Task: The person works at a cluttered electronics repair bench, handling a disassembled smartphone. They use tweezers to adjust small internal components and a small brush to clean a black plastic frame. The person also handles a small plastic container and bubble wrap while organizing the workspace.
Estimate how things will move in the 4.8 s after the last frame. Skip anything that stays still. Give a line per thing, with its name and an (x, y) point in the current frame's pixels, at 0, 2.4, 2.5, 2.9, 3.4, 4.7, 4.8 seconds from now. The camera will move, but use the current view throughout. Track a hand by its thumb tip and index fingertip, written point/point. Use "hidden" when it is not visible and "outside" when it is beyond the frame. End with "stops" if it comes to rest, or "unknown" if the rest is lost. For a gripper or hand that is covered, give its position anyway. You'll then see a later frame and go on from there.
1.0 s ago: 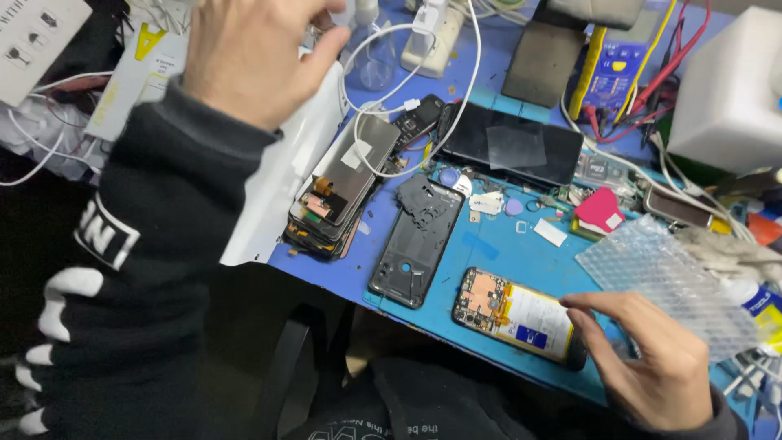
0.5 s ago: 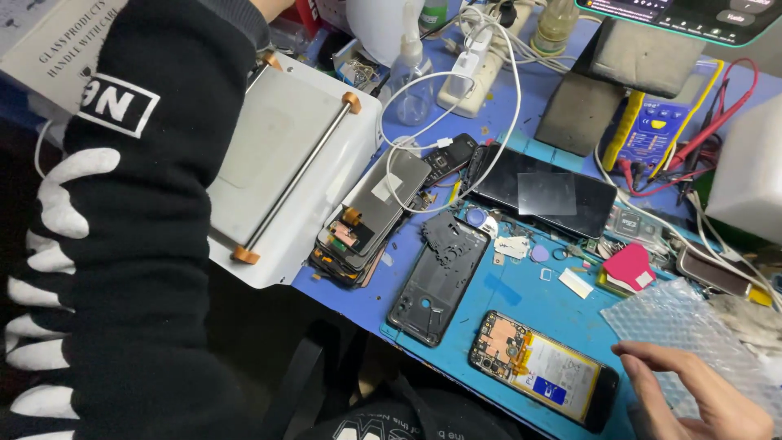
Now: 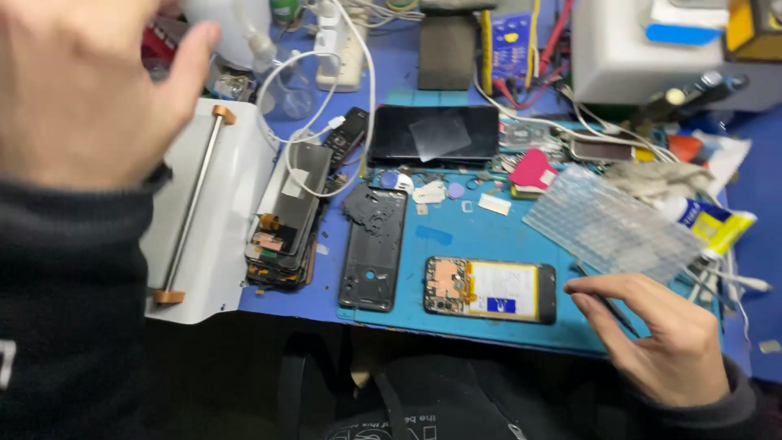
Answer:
small translucent plastic container: hidden hidden hidden (477, 199) (476, 176) (471, 168) (471, 167)
left hand: (176, 48)/(148, 11) (569, 370)/(607, 322) (573, 387)/(613, 310) (475, 245)/(478, 161) (466, 224)/(450, 132) (477, 213)/(472, 180) (479, 213)/(468, 182)

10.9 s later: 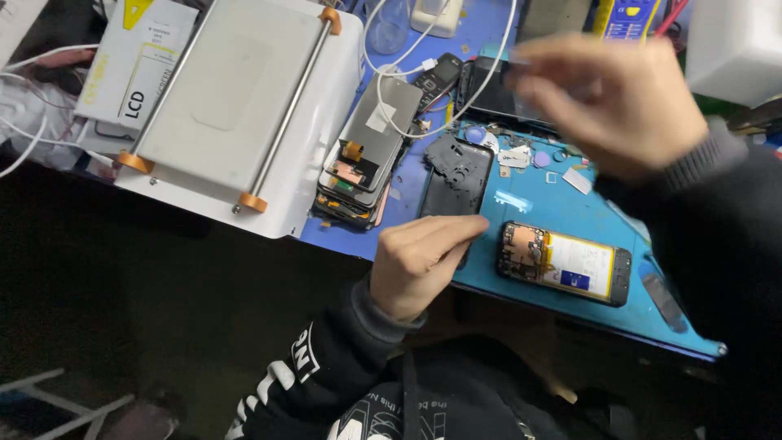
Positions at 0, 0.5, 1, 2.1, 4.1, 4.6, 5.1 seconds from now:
clear plastic spray bottle: (389, 24) (515, 164) (681, 348) (456, 295) hidden (416, 45) (416, 45)
left hand: (468, 235)/(481, 217) (417, 271)/(423, 251) (497, 291)/(499, 282) (383, 289)/(389, 256) (401, 288)/(406, 283) (434, 297)/(423, 292) (537, 323)/(536, 307)

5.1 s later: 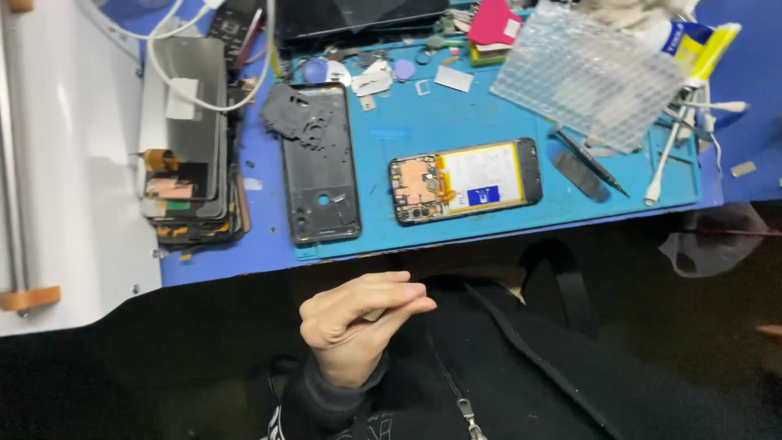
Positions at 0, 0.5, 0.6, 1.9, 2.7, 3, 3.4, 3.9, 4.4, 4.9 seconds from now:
bubble wrap pouch: (589, 76) (589, 76) (589, 76) outside (392, 1) stops
grey cleaning rag: (629, 17) (629, 17) (629, 17) (629, 17) (629, 17) (673, 83) (667, 71) (679, 71) (652, 72) (652, 72)
blue and yellow glue tube: (696, 46) (696, 46) (696, 46) (696, 46) (696, 46) (691, 90) (686, 124) (688, 131) (719, 104) (719, 104)
metal spudger: hidden hidden hidden hidden hidden hidden hidden hidden (649, 104) (578, 144)
left hand: (416, 291)/(407, 276) (525, 314)/(527, 299) (536, 322)/(530, 307) (498, 341)/(477, 322) (478, 305)/(476, 292) (497, 318)/(500, 306) (494, 319)/(496, 307) (494, 316)/(493, 304) (515, 295)/(522, 282) (502, 231)/(516, 220)

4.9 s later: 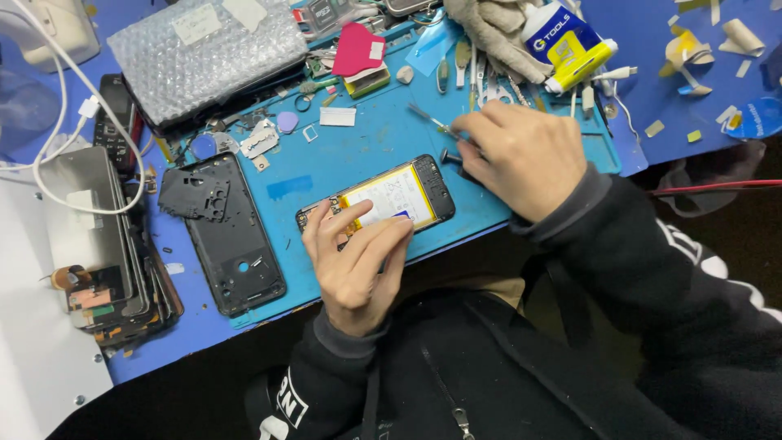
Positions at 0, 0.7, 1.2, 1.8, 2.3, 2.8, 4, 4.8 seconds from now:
grey cleaning rag: (499, 31) (499, 31) (499, 31) (499, 31) (459, 26) (594, 16) (439, 144) (478, 106)
blue and yellow glue tube: (566, 43) (566, 43) (566, 43) (533, 35) (489, 33) outside hidden (524, 155)
metal spudger: (442, 125) (427, 134) stops
left hand: (405, 232)/(404, 220) (399, 225)/(397, 216) (395, 231)/(392, 221) (395, 231)/(391, 219) (392, 230)/(387, 218) (390, 233)/(388, 222) (470, 208)/(479, 194) (464, 235)/(474, 224)
right hand: (461, 149)/(463, 134) (547, 116)/(552, 101) (493, 66)/outside (520, 45)/(540, 5) (470, 57)/(487, 14) (737, 7)/outside (474, 159)/(473, 123) (558, 194)/(596, 149)

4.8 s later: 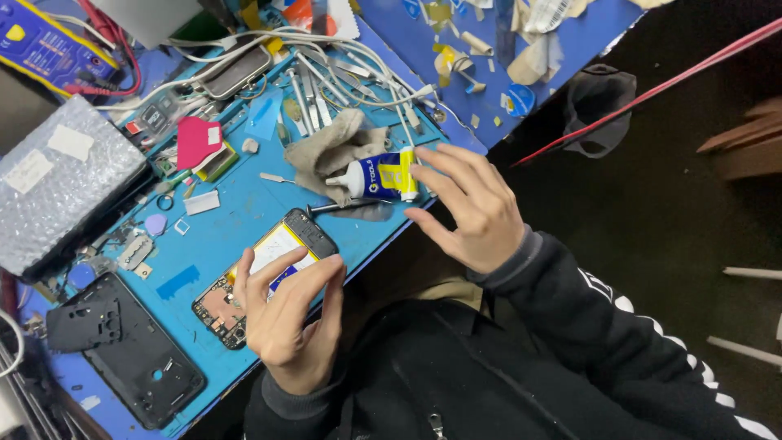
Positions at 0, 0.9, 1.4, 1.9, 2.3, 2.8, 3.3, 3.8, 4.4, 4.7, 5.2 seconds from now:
black tweezers: hidden hidden hidden hidden (327, 303) (278, 317) (302, 324) (331, 308) (322, 306) (323, 309) (323, 319)
small white cotton wad: hidden hidden hidden (262, 315) (250, 329) (234, 348) hidden hidden hidden hidden hidden
left hand: (340, 271)/(334, 261) (317, 320)/(312, 319) (260, 326)/(247, 320) (274, 319)/(245, 314) (258, 332)/(207, 325) (250, 342)/(198, 336) (273, 355)/(242, 344) (288, 350)/(266, 344) (286, 343)/(240, 357) (284, 349)/(254, 355) (302, 337)/(291, 363)

